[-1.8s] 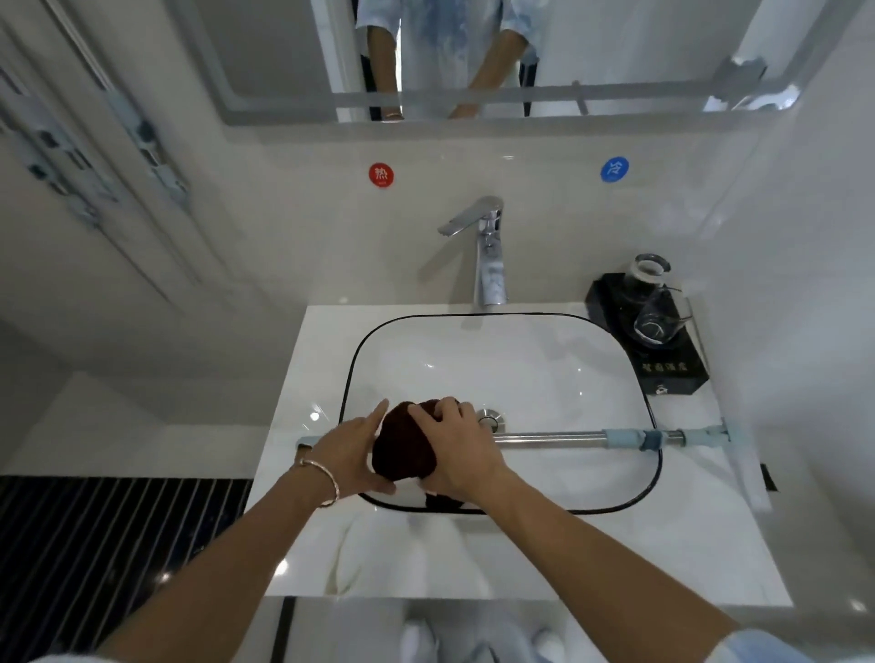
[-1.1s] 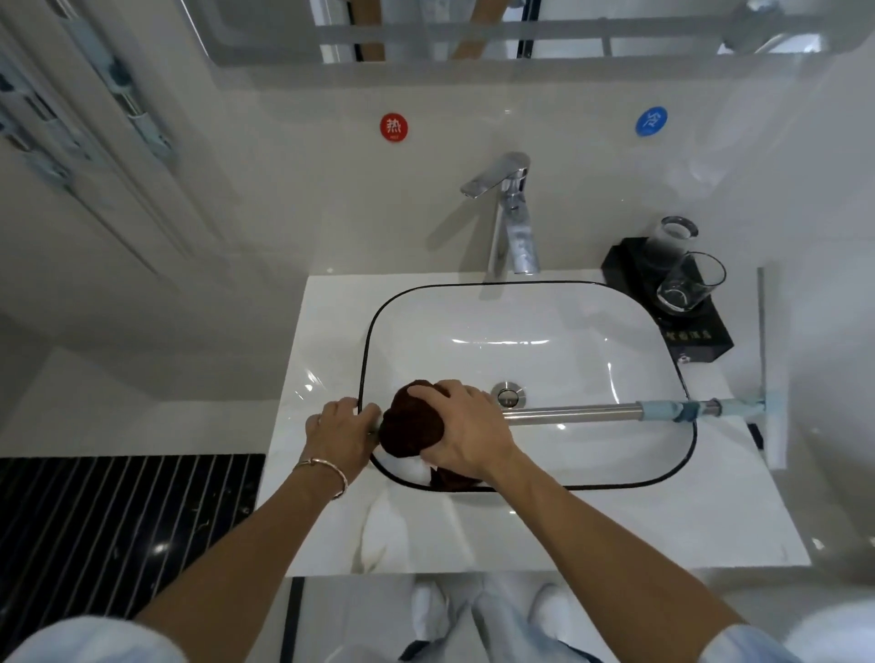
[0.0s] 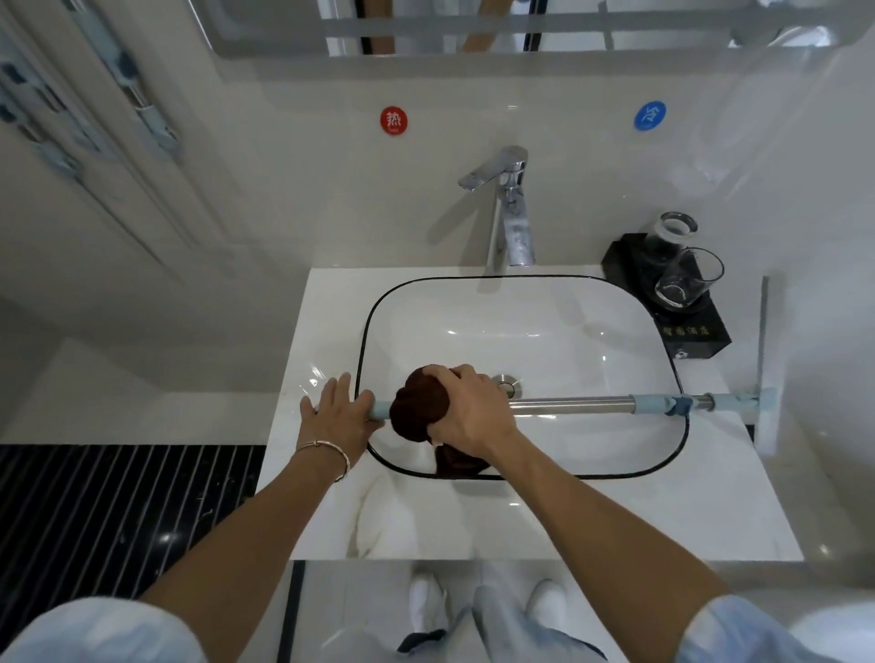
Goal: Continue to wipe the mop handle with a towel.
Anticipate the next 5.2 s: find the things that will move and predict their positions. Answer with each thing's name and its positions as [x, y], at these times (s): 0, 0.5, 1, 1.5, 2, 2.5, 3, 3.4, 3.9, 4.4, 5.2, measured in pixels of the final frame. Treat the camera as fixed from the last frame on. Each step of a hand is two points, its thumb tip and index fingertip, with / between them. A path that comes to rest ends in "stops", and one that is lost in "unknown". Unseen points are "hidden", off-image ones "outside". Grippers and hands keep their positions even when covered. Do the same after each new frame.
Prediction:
steel squeegee mop with light blue fittings: [544, 406] [535, 399] [540, 399] [538, 401] [573, 407] [550, 412] [511, 415] [540, 416] [532, 417] [543, 423] [558, 423]
dark brown towel: [424, 410] [607, 402] [656, 367] [641, 391] [477, 404] [444, 415] [562, 413] [403, 426] [591, 410] [417, 429] [442, 433]
left hand: [378, 415]/[366, 399] [388, 410]/[375, 384] [385, 405]/[390, 400] [385, 407]/[388, 402] [388, 439]/[385, 425] [387, 415]/[387, 406] [387, 417]/[386, 409] [375, 425]/[380, 416] [389, 434]/[385, 416] [385, 435]/[380, 419] [388, 433]/[376, 420]
right hand: [433, 431]/[424, 372] [609, 414]/[607, 361] [659, 384]/[668, 329] [638, 392]/[637, 347] [476, 423]/[485, 364] [450, 433]/[450, 383] [554, 417]/[549, 376] [406, 443]/[400, 389] [584, 411]/[586, 369] [420, 448]/[415, 389] [431, 427]/[419, 389]

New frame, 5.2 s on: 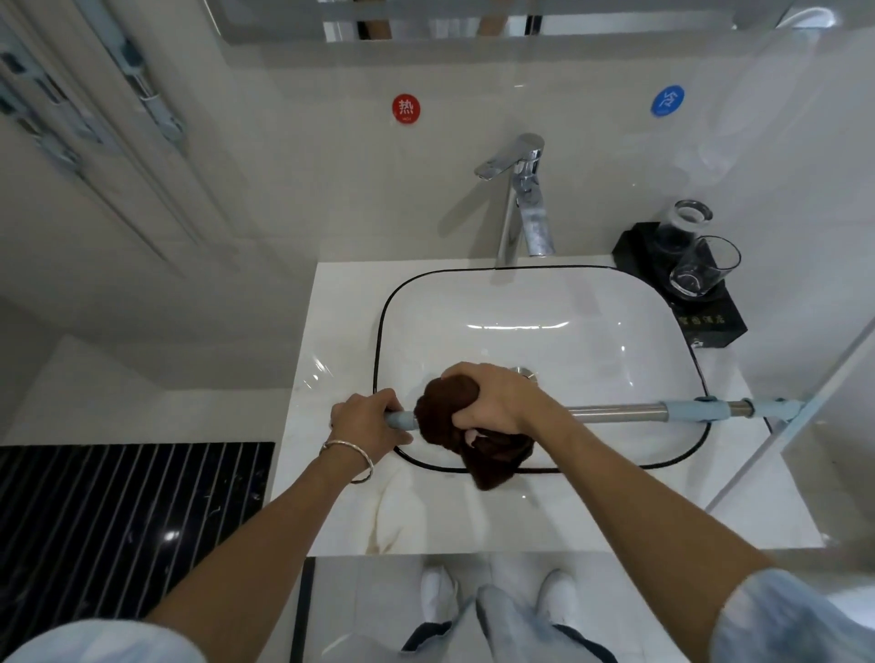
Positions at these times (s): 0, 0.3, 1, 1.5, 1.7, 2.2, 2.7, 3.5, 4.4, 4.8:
steel squeegee mop with light blue fittings: [582, 414] [575, 410] [524, 408] [556, 407] [563, 412] [562, 407] [561, 413] [573, 418] [523, 399] [488, 429]
dark brown towel: [465, 427] [461, 427] [563, 403] [640, 404] [656, 396] [701, 378] [737, 304] [735, 379] [837, 124] [601, 404]
left hand: [408, 428]/[395, 414] [406, 433]/[402, 416] [525, 404]/[526, 377] [534, 418]/[531, 418] [538, 426]/[532, 428] [535, 422]/[531, 422] [535, 424]/[532, 427] [553, 425]/[554, 429] [489, 413]/[486, 418] [466, 441]/[462, 443]
right hand: [454, 421]/[439, 382] [470, 456]/[456, 397] [566, 415]/[565, 364] [640, 415]/[637, 362] [668, 429]/[659, 378] [702, 396]/[697, 350] [693, 325]/[667, 294] [749, 396]/[726, 351] outside [599, 373]/[575, 323]

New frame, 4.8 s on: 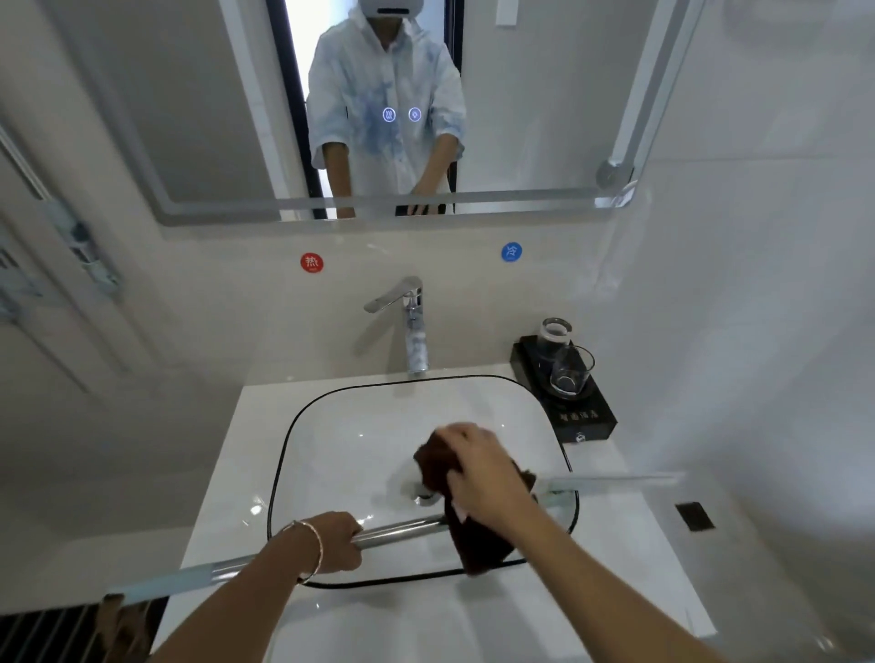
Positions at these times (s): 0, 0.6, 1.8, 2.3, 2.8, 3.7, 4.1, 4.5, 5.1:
dark brown towel: [462, 499] [469, 490] [455, 495] [459, 494] [440, 503] [387, 509] [432, 494] [489, 485] [486, 484]
left hand: [354, 552]/[349, 555] [344, 566]/[340, 551] [338, 527]/[337, 522] [337, 526]/[338, 523] [336, 527]/[337, 524] [339, 582]/[344, 557] [328, 593]/[340, 562] [338, 554]/[339, 536] [444, 510]/[448, 463]
right hand: [457, 470]/[438, 427] [483, 470]/[482, 429] [435, 489]/[452, 460] [450, 501]/[473, 451] [433, 528]/[441, 472] [366, 522]/[383, 486] [415, 507]/[432, 471] [473, 489]/[488, 454] [477, 492]/[483, 450]

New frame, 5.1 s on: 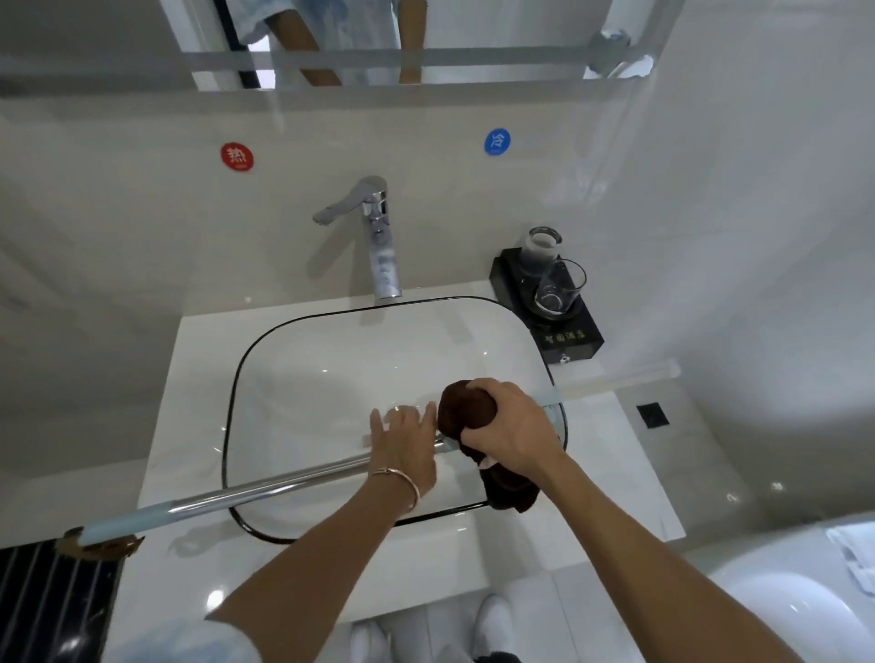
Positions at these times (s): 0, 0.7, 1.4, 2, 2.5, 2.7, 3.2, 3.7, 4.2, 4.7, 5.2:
steel squeegee mop with light blue fittings: [349, 468] [364, 451] [359, 450] [356, 451] [355, 452] [355, 451] [354, 453] [350, 451] [344, 443] [350, 438] [354, 442]
dark brown towel: [473, 424] [538, 401] [632, 383] [667, 379] [664, 381] [594, 392] [486, 416] [511, 410] [468, 420] [326, 443] [448, 419]
left hand: [426, 449]/[428, 399] [431, 456]/[442, 428] [425, 445]/[432, 421] [426, 437]/[433, 415] [424, 447]/[432, 422] [422, 450]/[432, 423] [418, 453]/[393, 379] [303, 467]/[307, 456] [305, 476]/[290, 453] [290, 447]/[279, 443] [268, 495]/[273, 476]
right hand: [463, 433]/[468, 385] [533, 413]/[528, 366] [621, 391]/[626, 355] [652, 385]/[656, 354] [649, 394]/[654, 358] [584, 397]/[580, 363] [477, 435]/[479, 386] [495, 387]/[498, 352] [457, 436]/[471, 386] [309, 463]/[324, 418] [429, 430]/[451, 383]

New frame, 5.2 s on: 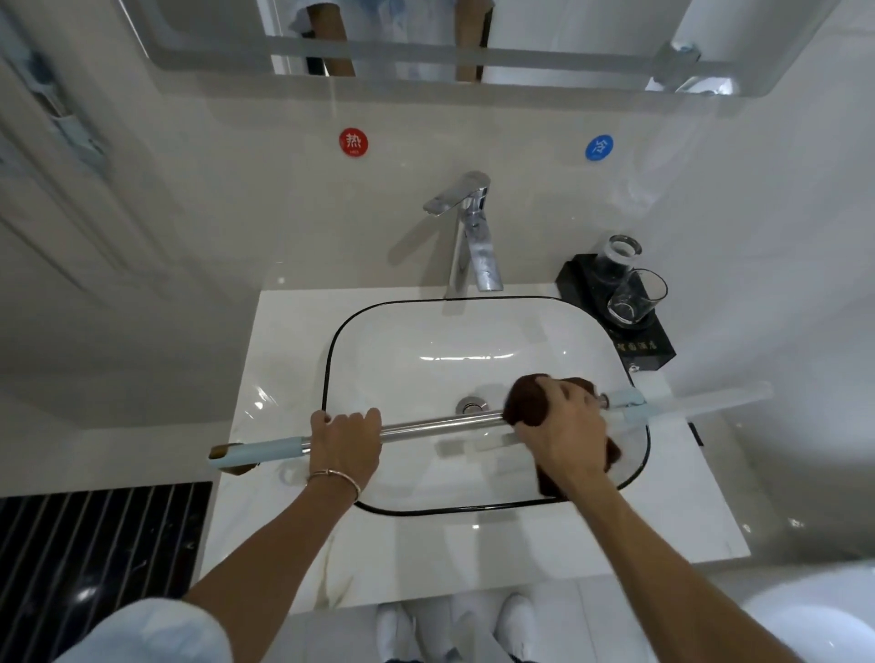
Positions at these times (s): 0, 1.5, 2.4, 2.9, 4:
dark brown towel: [536, 414] [570, 413] [673, 406] [704, 408] [758, 408]
left hand: [354, 468]/[363, 450] [535, 462]/[504, 389] [520, 442]/[508, 393] [501, 465]/[502, 407] [490, 457]/[493, 407]
right hand: [518, 422]/[539, 379] [560, 424]/[573, 380] [666, 405]/[677, 371] [692, 403]/[699, 367] [742, 398]/[752, 371]

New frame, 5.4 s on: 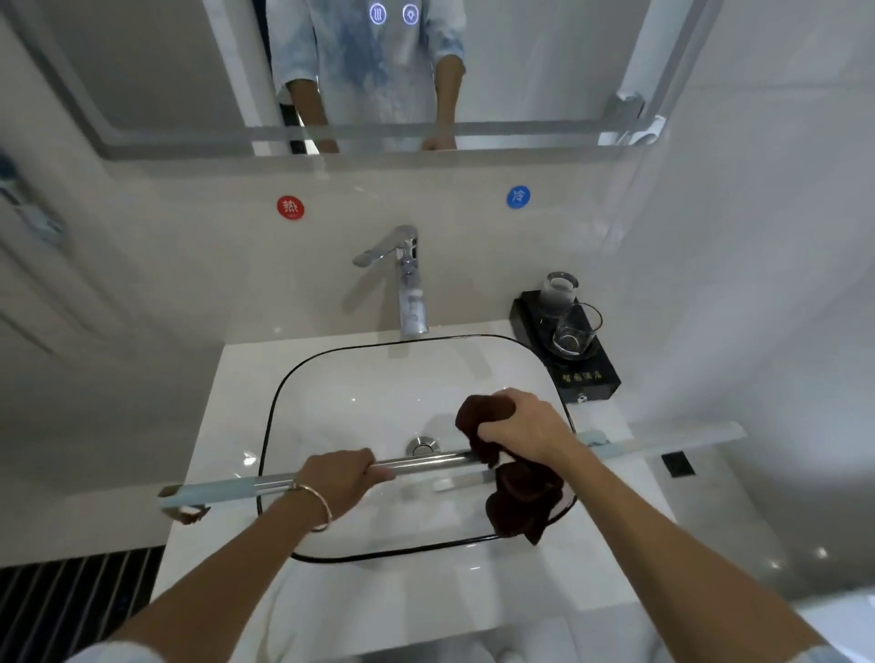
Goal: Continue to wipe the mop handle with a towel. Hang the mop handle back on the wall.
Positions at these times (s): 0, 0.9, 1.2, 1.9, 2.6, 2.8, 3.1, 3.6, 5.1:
steel squeegee mop with light blue fittings: [402, 466] [452, 471] [437, 474] [440, 464] [433, 464] [424, 467] [442, 464] [493, 432] [687, 426]
dark brown towel: [509, 465] [364, 491] [365, 483] [367, 477] [499, 455] [445, 456] [341, 484] [405, 458] [667, 535]
left hand: [391, 463]/[368, 470] [287, 544]/[270, 514] [299, 491]/[285, 485] [286, 522]/[282, 500] [280, 534]/[279, 518] [293, 521]/[286, 508] [298, 498]/[295, 492] [337, 465]/[329, 469] [563, 470]/[562, 480]
right hand: [480, 432]/[484, 407] [338, 477]/[358, 445] [367, 496]/[371, 444] [371, 500]/[374, 450] [492, 466]/[505, 422] [436, 467]/[452, 426] [335, 531]/[343, 475] [401, 477]/[400, 418] [578, 461]/[567, 445]

